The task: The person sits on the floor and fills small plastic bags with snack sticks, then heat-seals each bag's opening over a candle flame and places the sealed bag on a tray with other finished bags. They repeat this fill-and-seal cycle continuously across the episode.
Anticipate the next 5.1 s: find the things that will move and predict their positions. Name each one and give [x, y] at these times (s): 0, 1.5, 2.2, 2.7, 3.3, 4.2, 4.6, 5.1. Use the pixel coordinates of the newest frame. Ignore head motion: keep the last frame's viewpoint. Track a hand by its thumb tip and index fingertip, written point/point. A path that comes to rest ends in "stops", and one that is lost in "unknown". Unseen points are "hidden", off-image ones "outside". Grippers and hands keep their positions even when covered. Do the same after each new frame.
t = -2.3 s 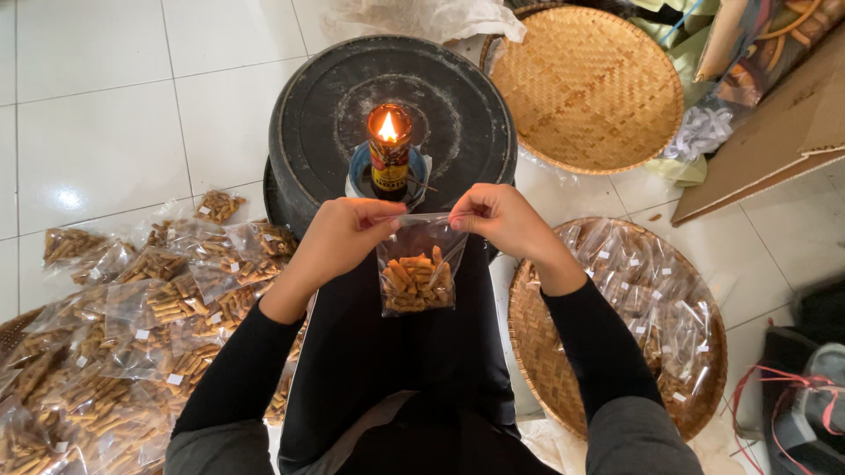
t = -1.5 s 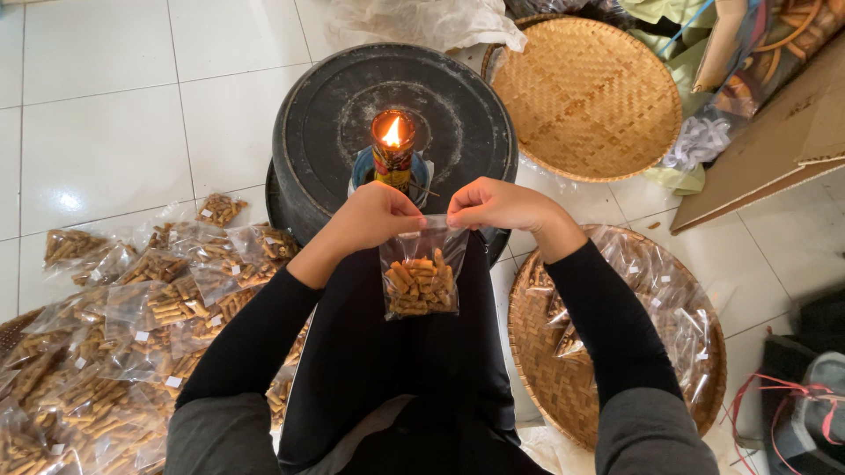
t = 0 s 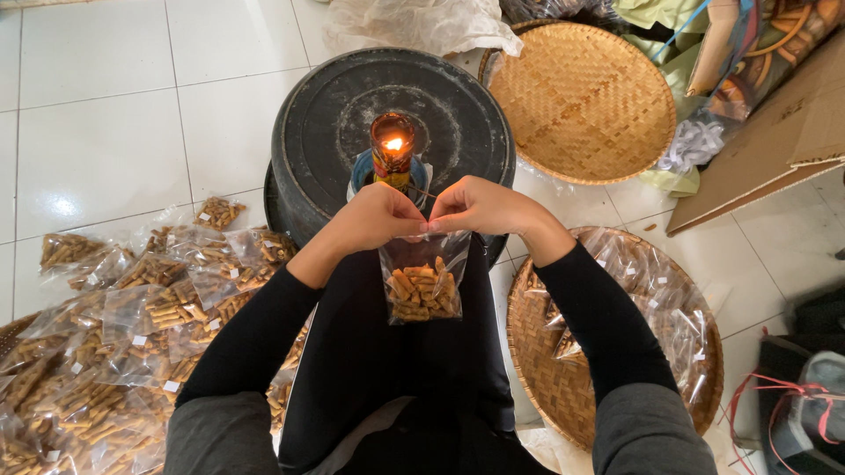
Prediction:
clear bag of snack sticks: [424, 278] [424, 298] [424, 260] [409, 249] [399, 232] [404, 230] [407, 225] [408, 224]
left hand: [423, 228]/[419, 230] [409, 264]/[406, 251] [413, 213]/[416, 213] [385, 195]/[389, 195] [369, 178]/[370, 185] [369, 175]/[373, 185] [373, 173]/[377, 178] [374, 170]/[378, 175]
right hand: [432, 228]/[438, 233] [431, 259]/[436, 259] [436, 195]/[447, 205] [424, 181]/[417, 183] [410, 164]/[406, 167] [413, 160]/[410, 165] [418, 156]/[415, 161] [421, 154]/[417, 157]

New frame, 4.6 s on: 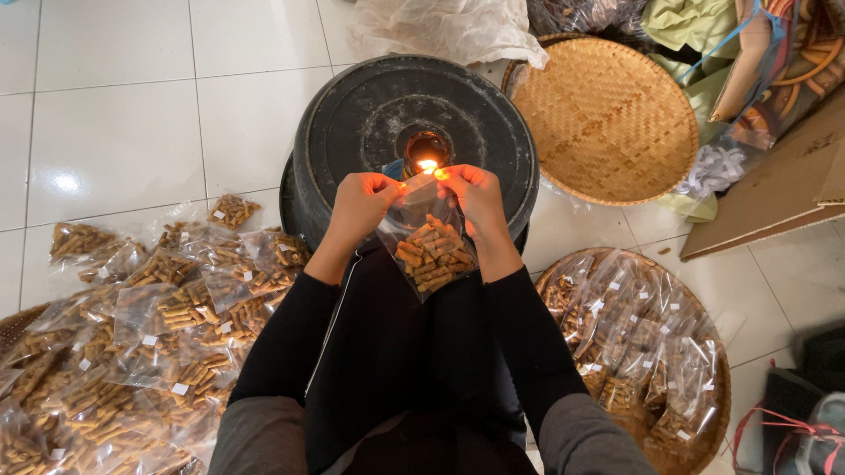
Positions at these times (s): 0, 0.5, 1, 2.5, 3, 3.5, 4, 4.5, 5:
clear bag of snack sticks: [428, 241] [429, 240] [432, 236] [441, 227] [445, 224] [448, 223] [453, 221] [457, 221] [464, 221]
left hand: [398, 188]/[401, 193] [399, 185]/[402, 190] [398, 183]/[403, 184] [402, 178]/[383, 172] [402, 178]/[382, 170] [403, 175]/[380, 168] [406, 176]/[381, 167] [410, 174]/[386, 165] [416, 173]/[389, 165]
right hand: [443, 172]/[439, 177] [446, 171]/[441, 174] [450, 167]/[446, 170] [463, 161]/[460, 163] [469, 159]/[468, 161] [475, 159]/[472, 163] [485, 159]/[482, 163] [491, 160]/[490, 162] [498, 160]/[497, 162]

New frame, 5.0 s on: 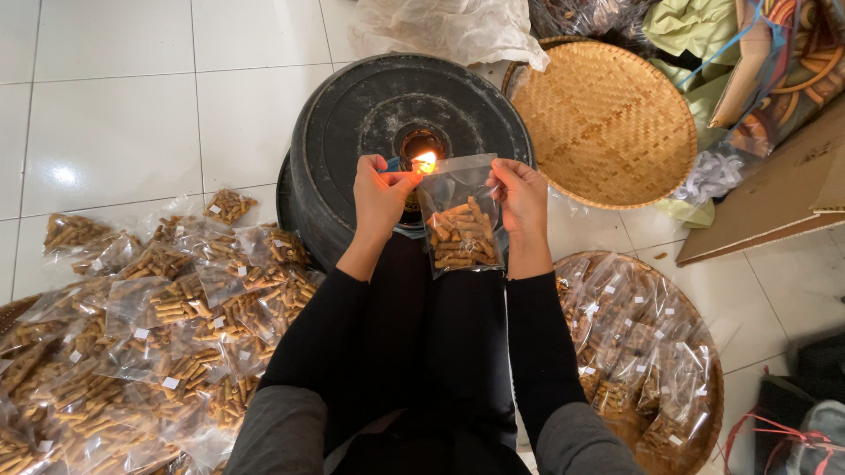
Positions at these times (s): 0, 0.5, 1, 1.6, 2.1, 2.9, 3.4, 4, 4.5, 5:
clear bag of snack sticks: [462, 222] [466, 220] [469, 220] [462, 223] [455, 224] [433, 242] [459, 290] [456, 293] stops
left hand: [415, 173]/[388, 166] [422, 171]/[391, 168] [423, 173]/[393, 168] [412, 183]/[384, 180] [399, 189]/[372, 186] [375, 220]/[350, 220] [425, 277]/[396, 290] [426, 285]/[397, 300] [425, 286]/[395, 300] [416, 287]/[387, 301]
right hand: [497, 161]/[496, 164] [503, 161]/[502, 164] [504, 161]/[503, 164] [495, 161]/[492, 164] [482, 160]/[479, 164] [460, 181]/[455, 182] [528, 268]/[525, 251] [432, 356]/[431, 276] [459, 333]/[460, 263] [489, 316]/[497, 256]

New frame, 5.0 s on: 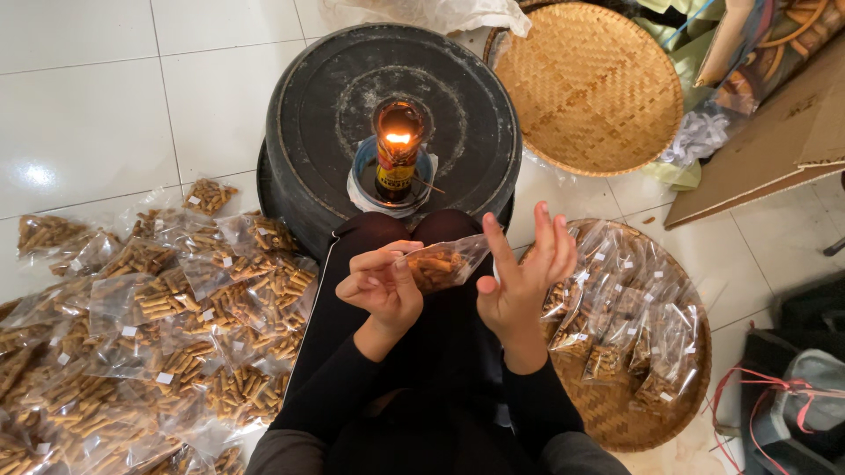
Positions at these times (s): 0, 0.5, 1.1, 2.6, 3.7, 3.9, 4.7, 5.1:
clear bag of snack sticks with white label: [609, 348] [609, 348] [609, 348] [641, 334] [520, 281] [529, 281] [496, 257] [520, 254]
right hand: [483, 281]/[489, 218] [415, 266]/[414, 243] [480, 242]/[488, 233] [651, 332]/[651, 335] [597, 283]/[534, 209] [599, 269]/[529, 202] [565, 267]/[529, 212] [570, 254]/[541, 222]

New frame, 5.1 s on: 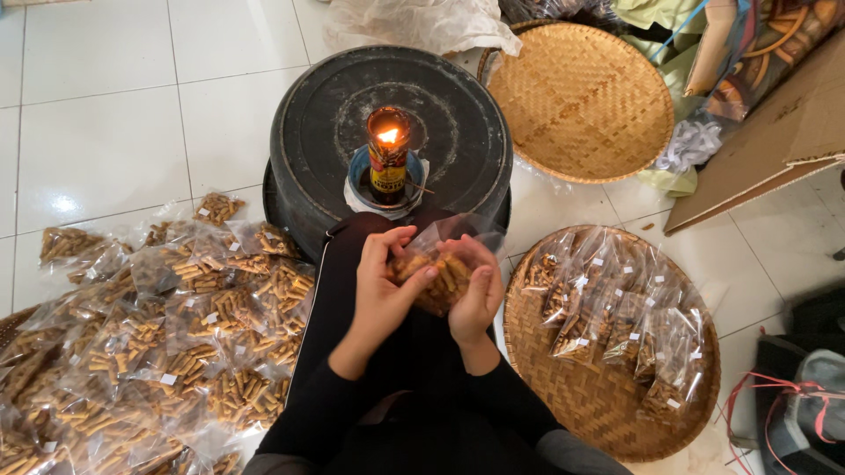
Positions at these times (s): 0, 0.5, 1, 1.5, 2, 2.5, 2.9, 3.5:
clear bag of snack sticks with white label: [442, 268] [433, 272] [427, 264] [425, 239] [420, 236] [418, 266] [413, 282] [417, 279]
left hand: [429, 267]/[409, 231] [396, 237]/[396, 236] [396, 240]/[383, 227] [398, 226]/[402, 206] [384, 215]/[399, 200] [395, 251]/[396, 253] [387, 240]/[391, 238] [414, 232]/[412, 235]
right hand: [487, 268]/[466, 239] [480, 250]/[460, 230] [479, 242]/[491, 229] [471, 221]/[467, 198] [461, 204]/[455, 193] [464, 248]/[462, 251] [437, 232]/[437, 235] [440, 231]/[441, 234]

